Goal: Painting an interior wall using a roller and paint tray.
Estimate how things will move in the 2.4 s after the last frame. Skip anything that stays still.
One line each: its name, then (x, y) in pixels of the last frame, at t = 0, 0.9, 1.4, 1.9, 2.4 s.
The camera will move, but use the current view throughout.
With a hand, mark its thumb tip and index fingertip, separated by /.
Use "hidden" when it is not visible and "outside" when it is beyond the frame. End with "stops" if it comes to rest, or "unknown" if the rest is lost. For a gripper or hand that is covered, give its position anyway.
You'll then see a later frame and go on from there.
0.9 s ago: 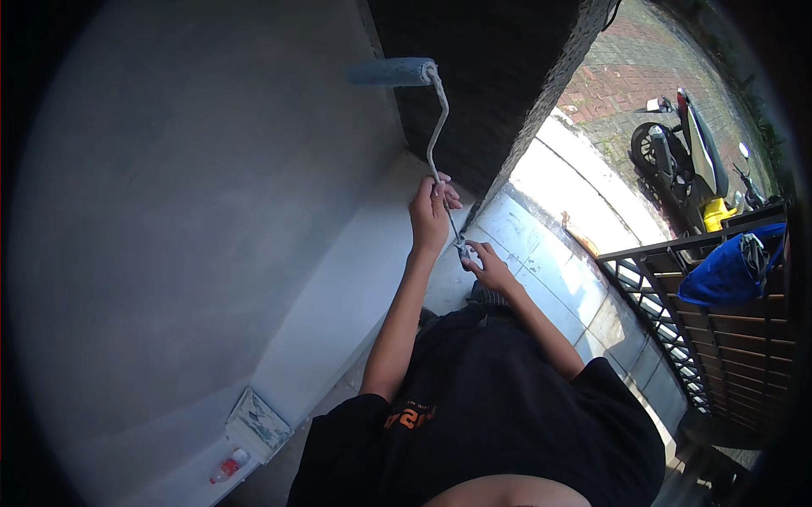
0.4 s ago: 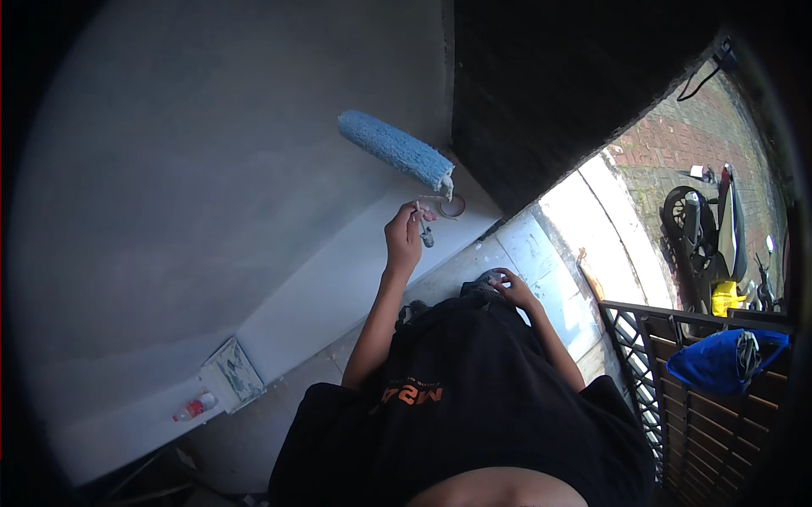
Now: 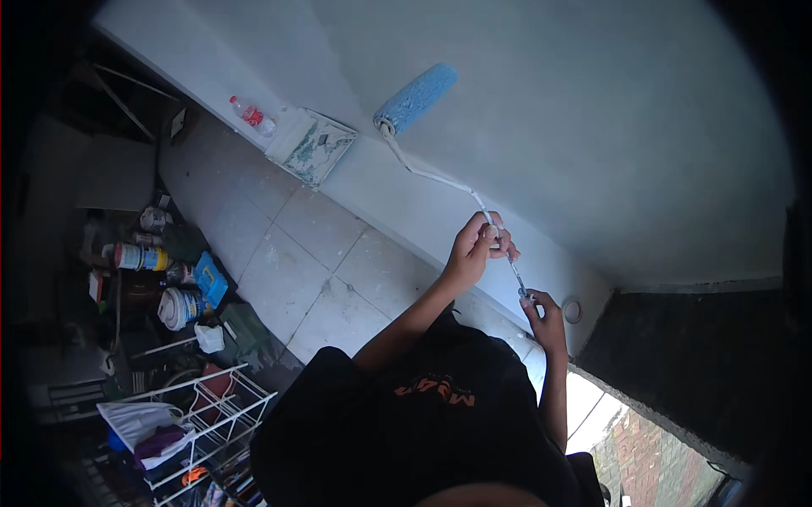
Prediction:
long-handled blue paint roller: (461, 186) (286, 109) (317, 112) (315, 117) (279, 114)
left hand: (490, 227)/(497, 229) (279, 257)/(286, 248) (256, 258)/(266, 256) (256, 214)/(269, 214) (248, 174)/(254, 168)
right hand: (522, 302)/(533, 291) (307, 81)/(304, 80) (333, 83)/(325, 77) (327, 95)/(319, 88) (251, 166)/(254, 163)

